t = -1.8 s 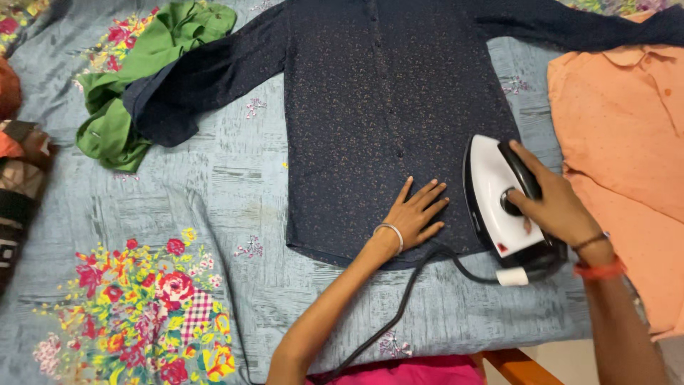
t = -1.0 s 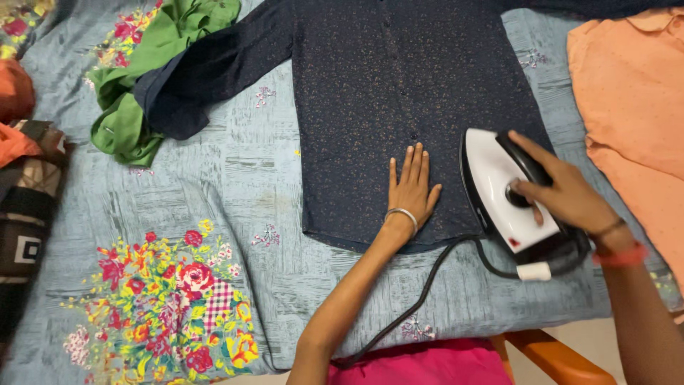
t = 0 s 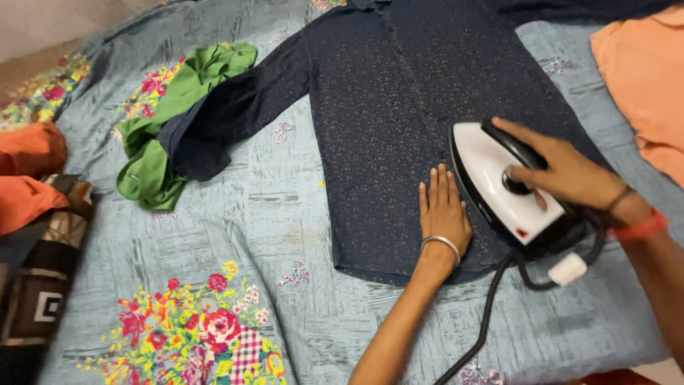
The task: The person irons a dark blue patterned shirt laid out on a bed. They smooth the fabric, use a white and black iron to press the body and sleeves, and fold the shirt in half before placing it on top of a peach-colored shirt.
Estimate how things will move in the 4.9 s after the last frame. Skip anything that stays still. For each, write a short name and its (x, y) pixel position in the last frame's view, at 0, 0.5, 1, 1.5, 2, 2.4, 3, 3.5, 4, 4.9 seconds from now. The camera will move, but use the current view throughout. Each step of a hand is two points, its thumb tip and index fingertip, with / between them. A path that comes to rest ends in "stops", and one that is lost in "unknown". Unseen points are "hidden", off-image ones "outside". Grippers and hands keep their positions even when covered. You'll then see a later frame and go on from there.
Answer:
white and black iron: (511, 185) (492, 158) (531, 212) (522, 192) (537, 175) (560, 201) (558, 174) (588, 156) (615, 184) (639, 207)
left hand: (462, 203)/(448, 172) (461, 201)/(444, 170) (464, 202)/(447, 171) (472, 205)/(453, 170) (485, 214)/(481, 181) (485, 214)/(481, 182) (486, 213)/(483, 182) (484, 211)/(481, 179) (509, 187)/(501, 156) (515, 181)/(504, 145)
right hand: (503, 176)/(495, 122) (485, 143)/(476, 93) (527, 202)/(525, 149) (517, 176)/(519, 128) (529, 159)/(531, 113) (557, 185)/(556, 136) (553, 159)/(552, 112) (591, 138)/(592, 92) (614, 170)/(612, 119) (642, 187)/(650, 130)

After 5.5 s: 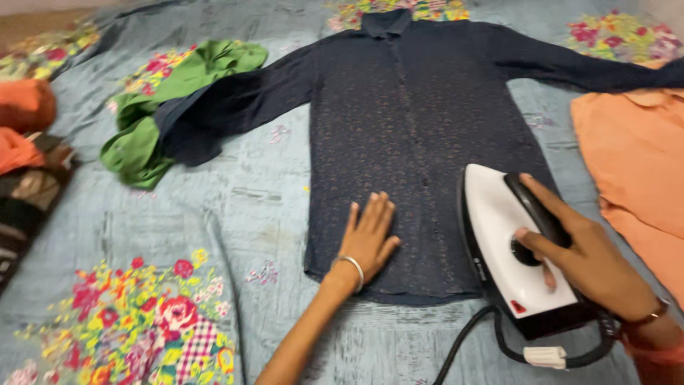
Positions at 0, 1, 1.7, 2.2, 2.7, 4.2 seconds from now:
white and black iron: (518, 248) (370, 240) (354, 237) (364, 251) (361, 200) (188, 282)
dark blue patterned shirt: (422, 155) (429, 158) (428, 162) (424, 160) (417, 159) (369, 200)
left hand: (397, 239)/(390, 202) (319, 247)/(313, 251) (317, 244)/(310, 240) (320, 246)/(308, 234) (320, 246)/(310, 224) (237, 258)/(210, 232)
right hand: (517, 237)/(525, 186) (365, 230)/(369, 181) (351, 218)/(353, 172) (363, 230)/(368, 185) (364, 180)/(370, 139) (223, 249)/(224, 202)

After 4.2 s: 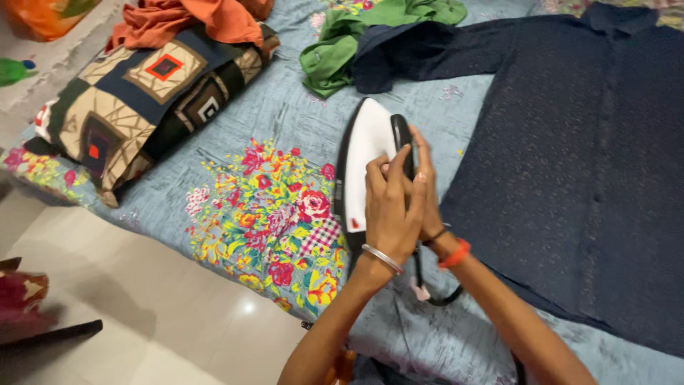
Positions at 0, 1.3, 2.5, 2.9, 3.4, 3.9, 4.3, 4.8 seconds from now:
white and black iron: (374, 176) (327, 186) stops
dark blue patterned shirt: (593, 171) (538, 120) (624, 175) (623, 175) (610, 177) (595, 181) (607, 177) (585, 145)
left hand: (420, 175)/(404, 145) (382, 131)/(379, 127) (495, 156)/(481, 160) (559, 162)/(549, 161) (646, 222)/(632, 219) (590, 214)/(589, 208) (517, 128)/(523, 98) (502, 89)/(514, 75)
right hand: (392, 167)/(411, 127) (359, 82)/(358, 55) (514, 179)/(539, 137) (576, 208)/(604, 167) outside outside (599, 149)/(606, 134) (562, 52)/(566, 48)

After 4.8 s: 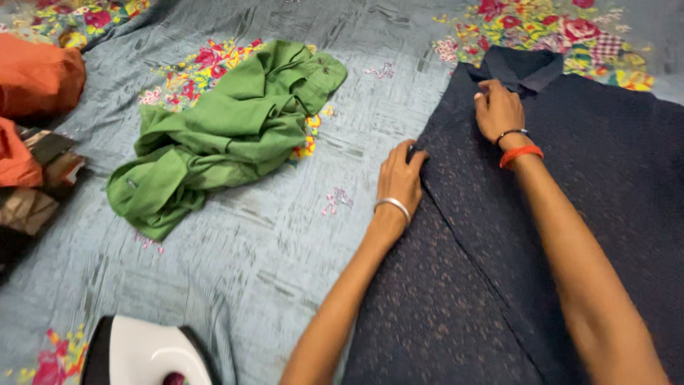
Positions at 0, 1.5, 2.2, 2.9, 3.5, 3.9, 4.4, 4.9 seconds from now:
white and black iron: (150, 355) (150, 355) (150, 355) (207, 330) (205, 326) (264, 331) outside (612, 328)
dark blue patterned shirt: (524, 225) (545, 286) stops
left hand: (412, 170)/(423, 151) (446, 181)/(436, 150) (473, 331)/(461, 281) (224, 382)/(209, 381) outside outside (514, 354)/(514, 320) (505, 312)/(503, 272)
right hand: (479, 96)/(483, 88) (544, 303)/(571, 256) outside/(532, 336) (247, 375)/(249, 356) (248, 362)/(249, 351) outside/(260, 368) outside (632, 337)/(665, 262)

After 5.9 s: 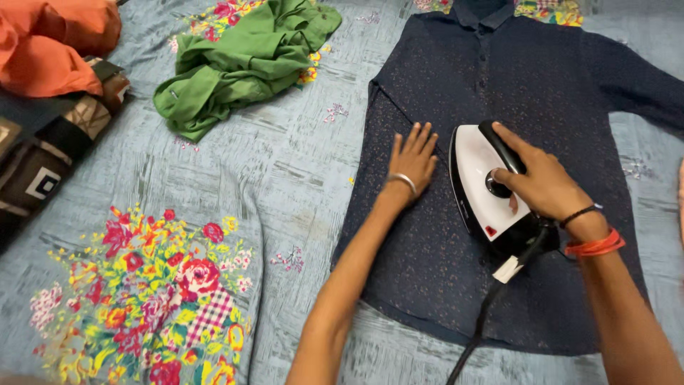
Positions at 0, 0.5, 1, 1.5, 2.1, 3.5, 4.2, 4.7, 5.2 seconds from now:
white and black iron: (494, 187) (473, 124) (442, 77) (432, 102) (433, 103) (483, 149) (522, 217) (539, 244) (547, 231)
left hand: (437, 156)/(435, 132) (405, 138)/(396, 107) (394, 117)/(386, 93) (390, 115)/(380, 91) (388, 117)/(386, 92) (391, 123)/(396, 104) (450, 173)/(450, 146) (463, 181)/(456, 152) (455, 201)/(452, 170)
right hand: (499, 177)/(502, 128) (473, 115)/(470, 68) (445, 68)/(446, 33) (439, 99)/(437, 60) (444, 97)/(447, 59) (491, 147)/(492, 106) (530, 202)/(540, 151) (548, 238)/(565, 184) (548, 218)/(574, 162)

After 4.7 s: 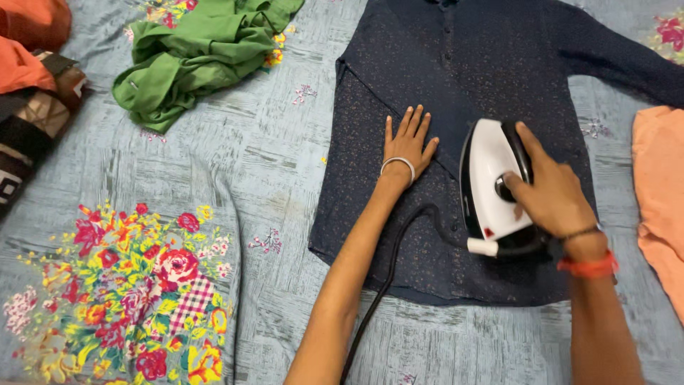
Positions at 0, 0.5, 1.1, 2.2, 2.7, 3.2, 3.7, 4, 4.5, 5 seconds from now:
white and black iron: (499, 184) (506, 171) (351, 176) (233, 195) stops
dark blue patterned shirt: (454, 139) (454, 139) (454, 139) (454, 139) (454, 139) (426, 147) (479, 143) (464, 152) (465, 142) (464, 143)
left hand: (434, 140)/(426, 113) (428, 160)/(423, 130) (390, 181)/(383, 140) (403, 182)/(373, 149) (571, 149)/(566, 113) (577, 150)/(575, 120) (511, 84)/(518, 74) (374, 101)/(416, 79) (382, 165)/(379, 146) (358, 170)/(353, 157)
right hand: (511, 182)/(525, 130) (510, 163)/(531, 106) (388, 159)/(398, 106) (400, 152)/(391, 141) (655, 141)/(660, 125) outside outside (491, 146)/(488, 130) (426, 193)/(423, 160) (408, 192)/(405, 179)

